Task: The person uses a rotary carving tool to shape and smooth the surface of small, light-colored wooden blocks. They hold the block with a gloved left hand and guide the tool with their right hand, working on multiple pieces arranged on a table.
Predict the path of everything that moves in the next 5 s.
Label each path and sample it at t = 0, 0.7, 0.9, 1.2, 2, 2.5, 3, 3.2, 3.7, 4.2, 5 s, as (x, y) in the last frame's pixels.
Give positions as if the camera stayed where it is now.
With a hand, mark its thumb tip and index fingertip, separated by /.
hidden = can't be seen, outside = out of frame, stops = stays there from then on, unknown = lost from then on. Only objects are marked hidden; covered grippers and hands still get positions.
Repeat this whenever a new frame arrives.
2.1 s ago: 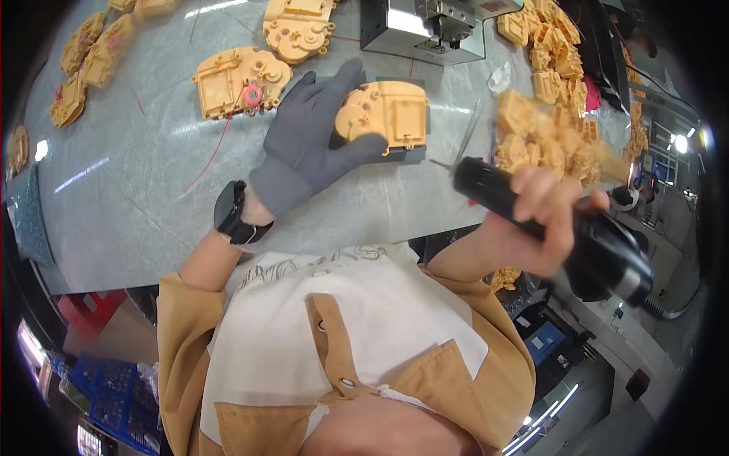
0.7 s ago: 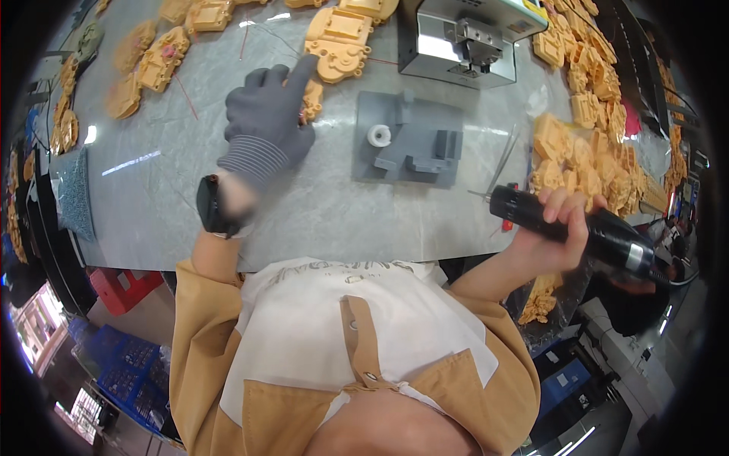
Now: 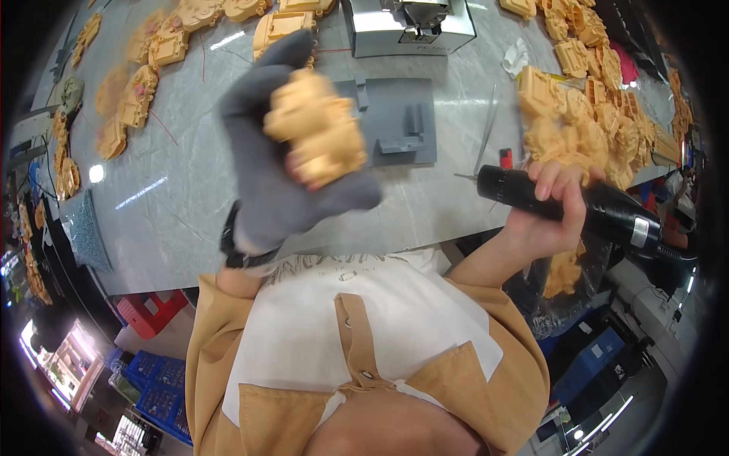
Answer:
black electric screwdriver: (572, 205) (578, 204) (574, 201) (579, 212) (575, 203) (573, 198) (579, 195) (603, 179) outside (579, 40) outside
tan plastic housing: (316, 128) (437, 97) (431, 95) (401, 65) (392, 120) (396, 131) (395, 132) (399, 132) (379, 124) stops
left hand: (367, 179)/(275, 76) (434, 120)/(443, 64) (413, 105)/(436, 67) (395, 94)/outside (374, 128)/(396, 79) (372, 111)/(391, 74) (384, 107)/(384, 56) (411, 171)/(423, 98) (374, 165)/(355, 98) (370, 165)/(354, 96) (372, 162)/(348, 95)
right hand: (575, 191)/(596, 160) (576, 184)/(599, 160) (570, 180)/(593, 157) (581, 194)/(603, 170) (575, 183)/(596, 159) (572, 180)/(593, 154) (577, 178)/(602, 147) (617, 163)/(638, 134) outside outside outside

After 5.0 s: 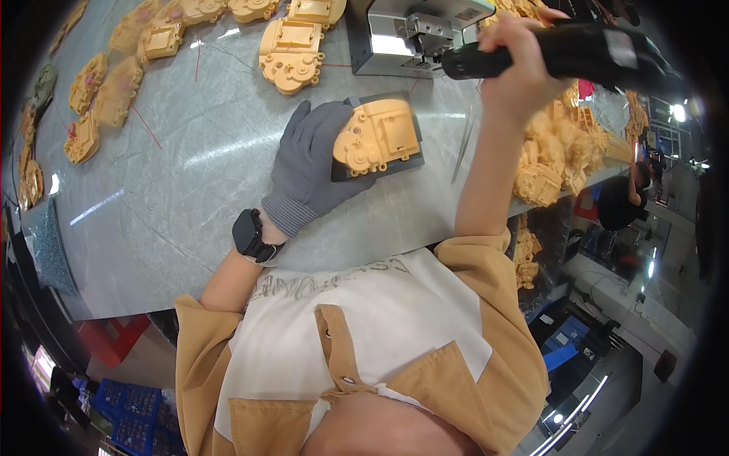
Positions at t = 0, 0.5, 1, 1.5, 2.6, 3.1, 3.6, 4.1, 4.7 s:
black electric screwdriver: (552, 54) (508, 15) (507, 15) (539, 105) (462, 46) (568, 98) (528, 23) (502, 178) (478, 159)
right hand: (517, 15)/(551, 4) outside outside (487, 76)/(529, 25) (378, 50)/(411, 6) (529, 30)/outside (476, 8)/outside (450, 164)/(505, 105) (407, 149)/(462, 94)

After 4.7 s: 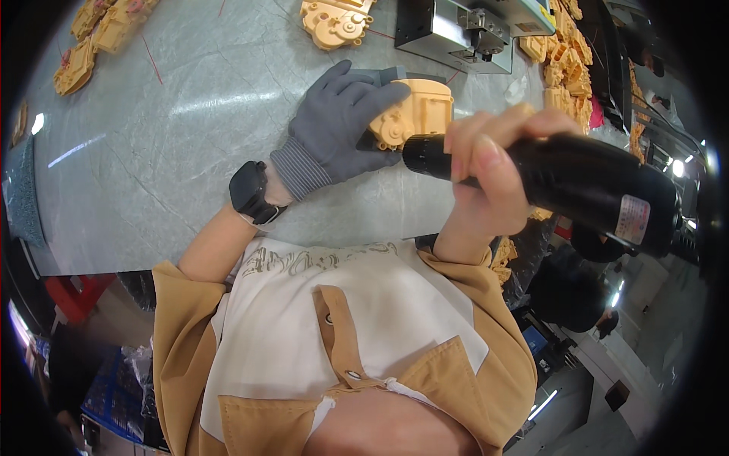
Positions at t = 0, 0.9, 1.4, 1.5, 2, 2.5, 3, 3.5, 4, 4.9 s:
black electric screwdriver: (544, 177) (535, 189) (605, 53) (593, 49) (576, 204) (570, 182) (561, 182) (594, 244) (576, 218) (551, 194)
tan plastic housing: (410, 112) (408, 112) (410, 116) (409, 117) (408, 114) (410, 115) (411, 117) (392, 110) hidden hidden
tan plastic housing: (336, 18) (336, 18) (336, 18) (336, 18) (336, 18) (336, 18) (336, 18) (336, 18) (336, 18) (296, 9)
left hand: (385, 153)/(404, 87) (389, 151)/(405, 86) (385, 152)/(402, 91) (386, 152)/(404, 89) (383, 152)/(400, 87) (388, 150)/(404, 90) (388, 153)/(404, 89) (347, 134)/(327, 66) (111, 219)/(70, 216) (298, 41)/(273, 4)
right hand: (480, 146)/(543, 112) (444, 157)/(508, 123) (575, 7)/(604, 12) (567, 1)/(593, 2) (548, 180)/(592, 143) (533, 144)/(577, 128) (509, 142)/(550, 125) (616, 254)/(643, 239) (590, 212)/(609, 191) (549, 170)/(566, 159)

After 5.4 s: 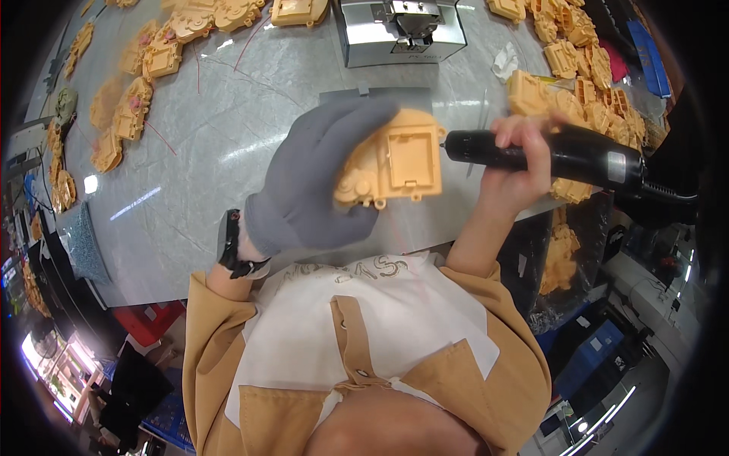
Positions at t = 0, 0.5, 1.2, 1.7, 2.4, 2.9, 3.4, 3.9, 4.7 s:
black electric screwdriver: (549, 154) (551, 159) (601, 81) outside (507, 155) (493, 150) (479, 144) (464, 154) (412, 29)
tan plastic housing: (393, 157) (396, 125) (388, 124) (361, 124) (351, 122) (344, 124) stops
left hand: (361, 190)/(384, 105) (363, 151)/(402, 91) (392, 161)/(402, 99) (360, 165)/(338, 103) (369, 177)/(343, 151) (354, 173)/(344, 157) (359, 178)/(348, 161) (362, 181)/(350, 165) (362, 165)/(324, 101)
right hand: (529, 127)/(551, 107) (535, 132)/(555, 114) (589, 52)/(583, 51) outside (509, 136)/(554, 43) unknown

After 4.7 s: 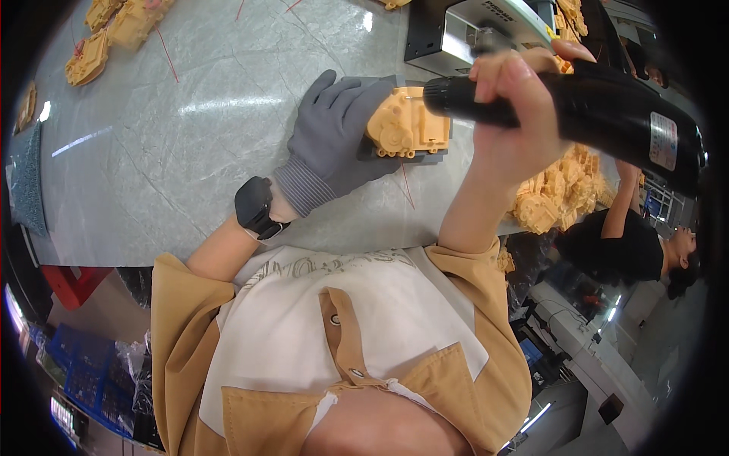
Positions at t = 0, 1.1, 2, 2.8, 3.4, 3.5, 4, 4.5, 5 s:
black electric screwdriver: (564, 108) (595, 151) (546, 220) (526, 204) (511, 201) (510, 202) (541, 199) (600, 117) (569, 205)
left hand: (392, 158)/(394, 87) (394, 160)/(406, 100) stops
right hand: (525, 74)/(562, 39) (596, 134)/(622, 112) (509, 190)/(572, 163) (459, 167)/(519, 141) (456, 183)/(528, 125) (452, 183)/(524, 123) (501, 198)/(592, 156) (579, 83)/(611, 65) (542, 175)/(592, 148)

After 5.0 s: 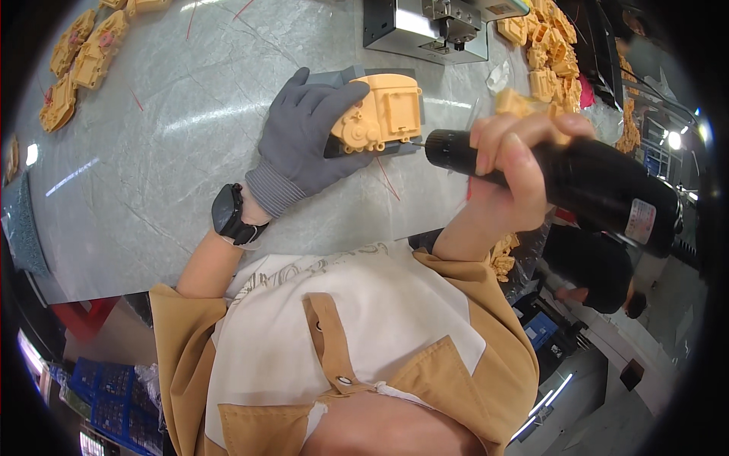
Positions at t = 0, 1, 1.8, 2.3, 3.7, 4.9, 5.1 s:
black electric screwdriver: (552, 173) (527, 164) (521, 157) (588, 205) (527, 162) (548, 21) (575, 75)
tan plastic housing: (378, 112) (379, 113) (379, 113) (389, 96) hidden hidden hidden
tan plastic housing: (58, 103) (58, 103) (58, 103) (58, 103) (399, 105) (363, 112) (365, 112)
left hand: (362, 151)/(367, 88) (356, 151)/(365, 88) (366, 151)/(367, 86) (376, 109)/(343, 48) (373, 98)/(357, 87) (358, 153)/(358, 88) (351, 154)/(354, 85)
right hand: (515, 143)/(570, 103) (497, 153)/(567, 105) (484, 149)/(564, 103) (603, 194)/(614, 179) (514, 134)/(537, 125) outside (537, 38)/(565, 26)

